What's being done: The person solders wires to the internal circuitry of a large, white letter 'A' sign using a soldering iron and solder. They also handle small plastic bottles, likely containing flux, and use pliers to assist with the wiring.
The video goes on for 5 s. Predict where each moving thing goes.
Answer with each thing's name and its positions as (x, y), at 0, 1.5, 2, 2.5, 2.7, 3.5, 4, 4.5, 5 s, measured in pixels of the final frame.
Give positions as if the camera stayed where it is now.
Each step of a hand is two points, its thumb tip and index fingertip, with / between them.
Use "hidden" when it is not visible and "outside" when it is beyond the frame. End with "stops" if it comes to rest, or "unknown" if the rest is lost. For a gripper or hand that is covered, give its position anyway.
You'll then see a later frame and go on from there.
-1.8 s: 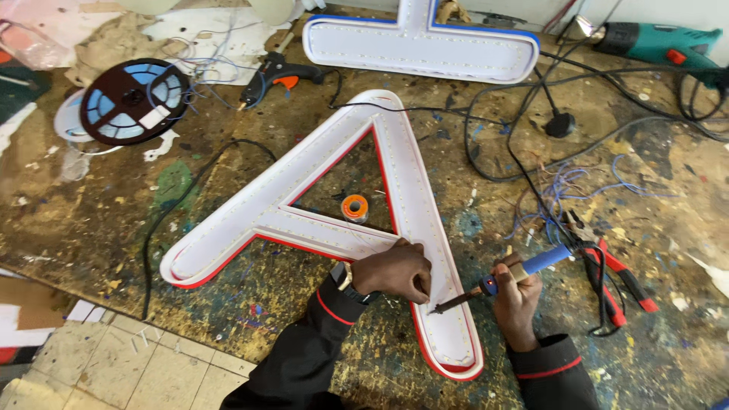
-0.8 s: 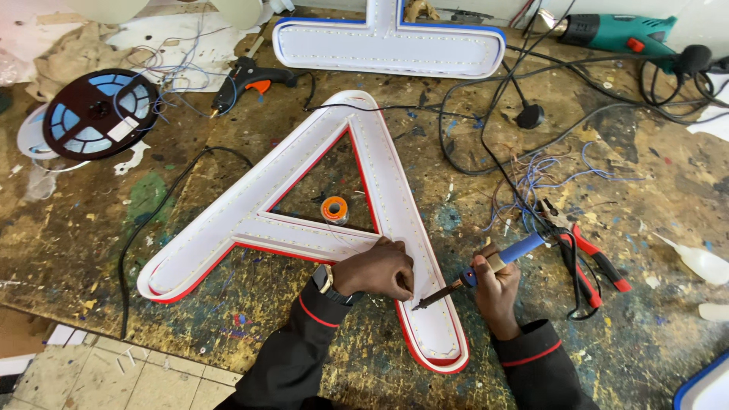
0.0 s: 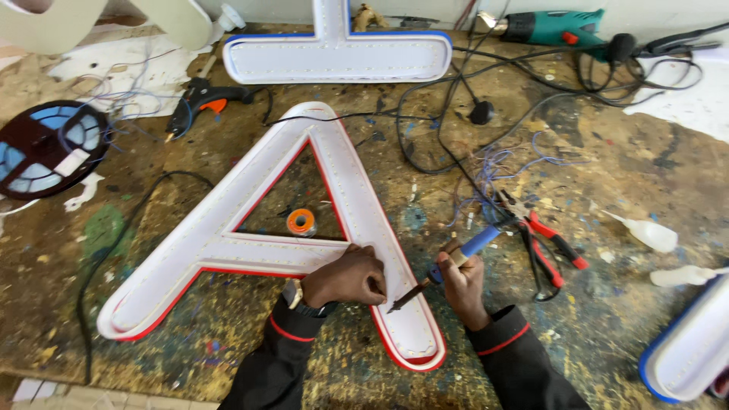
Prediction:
blue-handled soldering iron: (447, 265) (332, 217) (343, 209) (378, 214) (386, 214) (356, 207) (352, 211) (358, 207) (358, 207)
small white plastic squeeze bottle: hidden hidden hidden (495, 249) (422, 222) (394, 204) (386, 203) (401, 203) (486, 183)
small white plastic squeeze bottle: hidden hidden hidden (544, 258) (461, 234) (467, 249) (510, 217) (488, 275) (488, 275)
left hand: (389, 299)/(379, 298) (346, 211)/(342, 228) (360, 206)/(354, 231) (414, 237)/(399, 220) (425, 232)/(405, 223) (386, 211)/(366, 211) (378, 209)/(362, 208) (387, 218)/(368, 214) (387, 213)/(368, 215)
right hand: (440, 252)/(438, 267) outside unknown

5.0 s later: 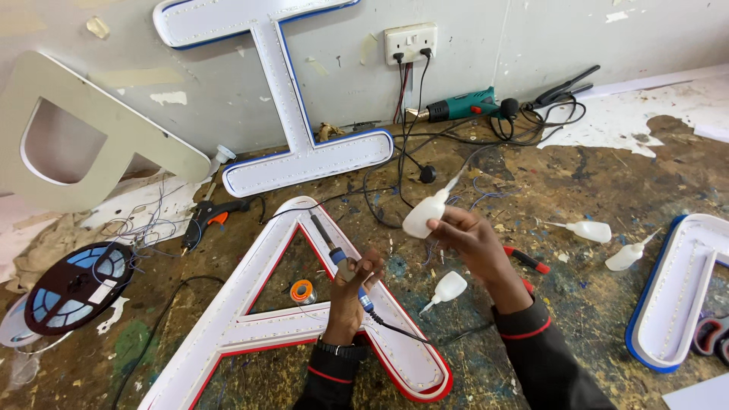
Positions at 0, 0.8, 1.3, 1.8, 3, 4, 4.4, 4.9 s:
blue-handled soldering iron: (343, 264) (350, 263) (350, 262) (350, 264) (351, 261) (352, 263) (349, 260) (344, 215)
small white plastic squeeze bottle: (425, 215) (403, 173) (385, 147) (387, 133) (438, 59) (394, 203) (372, 243) (365, 192)
small white plastic squeeze bottle: (449, 288) (449, 288) (449, 288) (449, 288) (449, 288) (449, 288) (446, 291) (428, 161)
left hand: (367, 262)/(353, 269) (373, 263)/(358, 268) (376, 266)/(359, 270) (375, 265)/(356, 268) (378, 262)/(360, 265) (384, 263)/(371, 263) (378, 260)/(363, 264) (372, 209)/(361, 215)
right hand: (421, 227)/(416, 217) (407, 182)/(406, 176) (391, 159)/(391, 157) (395, 140)/(396, 139) (443, 57)/(446, 63) (406, 202)/(403, 201) (441, 292)/(433, 265) (442, 151)/(434, 136)

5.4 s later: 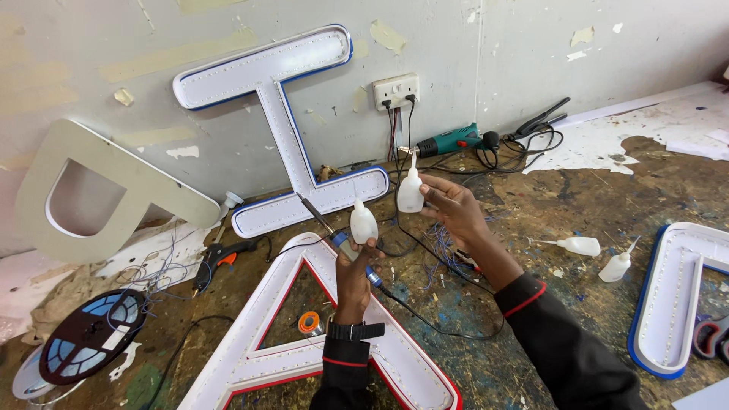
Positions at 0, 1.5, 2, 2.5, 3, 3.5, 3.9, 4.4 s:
blue-handled soldering iron: (345, 246) (359, 248) (404, 268) (403, 269) (355, 288) (352, 287) (340, 286) (359, 281)
small white plastic squeeze bottle: (363, 223) (426, 198) (435, 274) (434, 278) (597, 281) (601, 281) (578, 288) (578, 288)
small white plastic squeeze bottle: (410, 192) (432, 278) (439, 285) (445, 291) (581, 268) (581, 267) (573, 269) (573, 269)
left hand: (372, 237)/(359, 247) (388, 244)/(373, 251) (430, 281)/(423, 269) (422, 278)/(415, 276) (379, 287)/(371, 291) (377, 289)/(366, 292) (350, 281)/(369, 280) (366, 274)/(374, 283)
right hand: (422, 186)/(417, 176) (427, 200)/(439, 203) (427, 284)/(438, 272) (429, 282)/(441, 271) (578, 271)/(596, 264) (573, 279)/(600, 272) (535, 316)/(534, 321) (380, 274)/(375, 278)

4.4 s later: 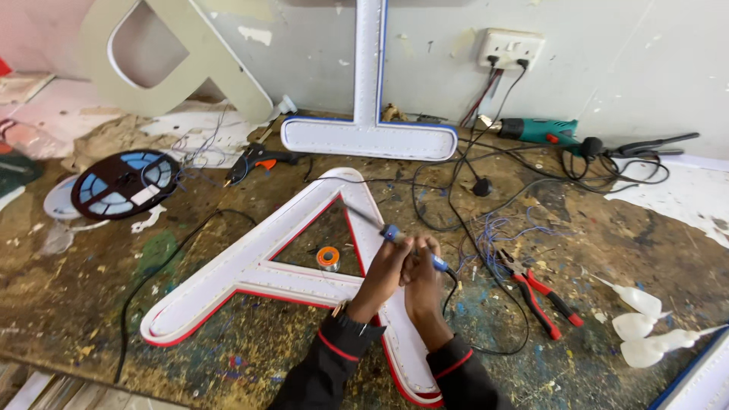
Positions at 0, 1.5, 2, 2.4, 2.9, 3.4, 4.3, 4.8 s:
blue-handled soldering iron: (399, 239) (438, 287) stops
left hand: (410, 237)/(412, 247) (403, 332)/(399, 334) (402, 334)/(398, 334) (403, 333)/(397, 335) (399, 337)/(391, 337) (401, 332)/(396, 335) stops
right hand: (424, 242)/(417, 244) (433, 268)/(436, 282) (432, 267)/(434, 282) (432, 269)/(435, 280) (434, 268)/(439, 279) (430, 268)/(430, 282) stops

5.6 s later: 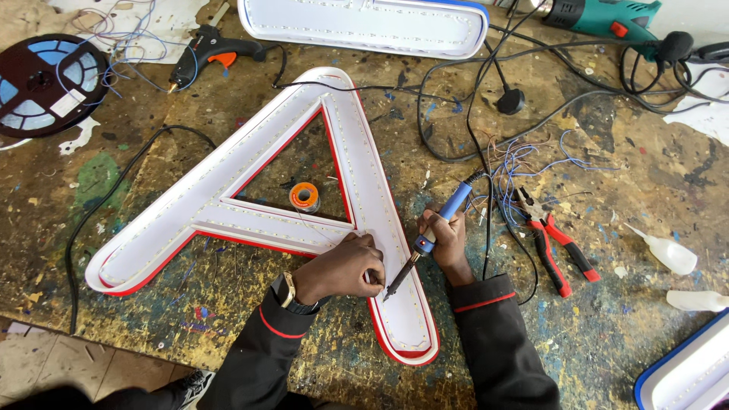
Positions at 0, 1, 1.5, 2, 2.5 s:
right hand: (422, 212)/(421, 230) (422, 212)/(421, 231) (421, 212)/(421, 230) (424, 208)/(426, 216) (440, 204)/(437, 222)

